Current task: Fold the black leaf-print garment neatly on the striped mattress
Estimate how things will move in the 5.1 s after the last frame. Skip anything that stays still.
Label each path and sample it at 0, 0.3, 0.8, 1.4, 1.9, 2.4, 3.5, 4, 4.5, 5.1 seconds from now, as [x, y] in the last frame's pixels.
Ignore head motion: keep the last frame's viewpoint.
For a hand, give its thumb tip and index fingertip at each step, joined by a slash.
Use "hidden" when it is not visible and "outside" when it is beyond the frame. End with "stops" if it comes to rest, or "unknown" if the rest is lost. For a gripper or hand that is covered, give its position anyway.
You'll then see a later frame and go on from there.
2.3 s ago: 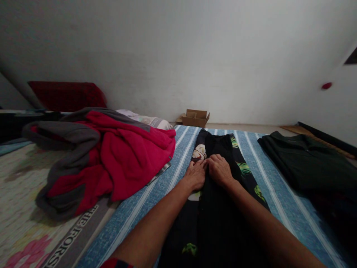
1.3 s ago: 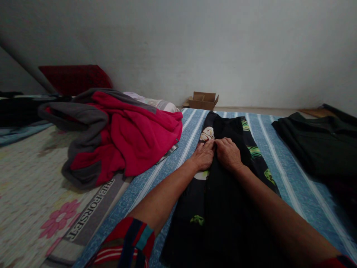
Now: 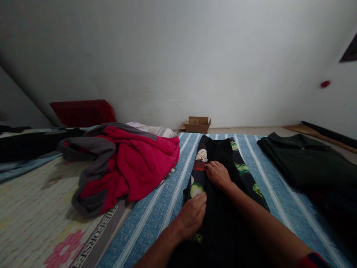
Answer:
black leaf-print garment: [220, 196] [221, 197] [219, 197] [219, 195] [220, 201] [226, 205] [226, 199] stops
left hand: [206, 204]/[216, 201] [209, 207]/[206, 194] [199, 212]/[201, 195] [210, 229]/[212, 214] [209, 226]/[212, 213] [209, 228]/[213, 219] [249, 222]/[228, 199] stops
right hand: [206, 169]/[207, 169] [205, 169]/[205, 168] [205, 170]/[204, 166] [204, 169]/[203, 165] [205, 183]/[203, 176] [242, 238]/[235, 230] [263, 214]/[275, 227] [266, 219]/[278, 232] [269, 222]/[277, 235] [269, 226]/[279, 237]

